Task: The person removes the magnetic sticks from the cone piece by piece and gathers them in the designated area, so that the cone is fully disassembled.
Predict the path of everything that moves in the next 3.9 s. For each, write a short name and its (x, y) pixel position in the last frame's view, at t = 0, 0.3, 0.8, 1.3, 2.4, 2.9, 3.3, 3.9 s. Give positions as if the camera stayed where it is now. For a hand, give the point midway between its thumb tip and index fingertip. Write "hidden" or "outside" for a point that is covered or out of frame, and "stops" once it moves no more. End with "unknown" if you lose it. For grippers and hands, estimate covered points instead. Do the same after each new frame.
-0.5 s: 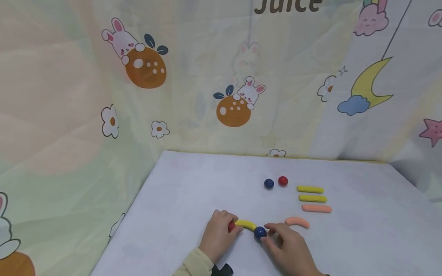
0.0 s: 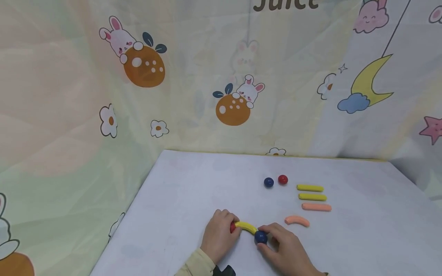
dark blue magnetic ball: (260, 238) (266, 227) (271, 194) (268, 193) stops
curved yellow magnetic stick: (247, 226) (243, 223) (243, 224) (243, 224) (242, 221) (251, 221) (254, 220) (289, 233)
red magnetic ball: (233, 227) (230, 225) (229, 225) (229, 226) (228, 222) (235, 222) (233, 218) (233, 216)
left hand: (240, 227) (238, 225) (237, 225) (237, 225) (237, 222) (242, 222) (238, 220) (237, 219)
right hand: (259, 240) (265, 228) (272, 195) (271, 194) (256, 215) (257, 224) (261, 224) (295, 234)

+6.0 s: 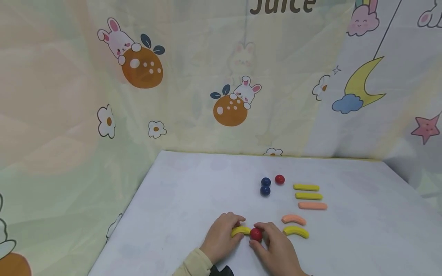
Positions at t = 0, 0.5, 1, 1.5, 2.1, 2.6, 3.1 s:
red magnetic ball: (256, 235) (257, 234) (273, 206) (276, 195) stops
curved yellow magnetic stick: (240, 230) (242, 224) (238, 221) stops
left hand: (245, 230) (236, 225) (233, 223) stops
right hand: (253, 236) (254, 235) (272, 208) (279, 198) (278, 197) (281, 194) (255, 221)

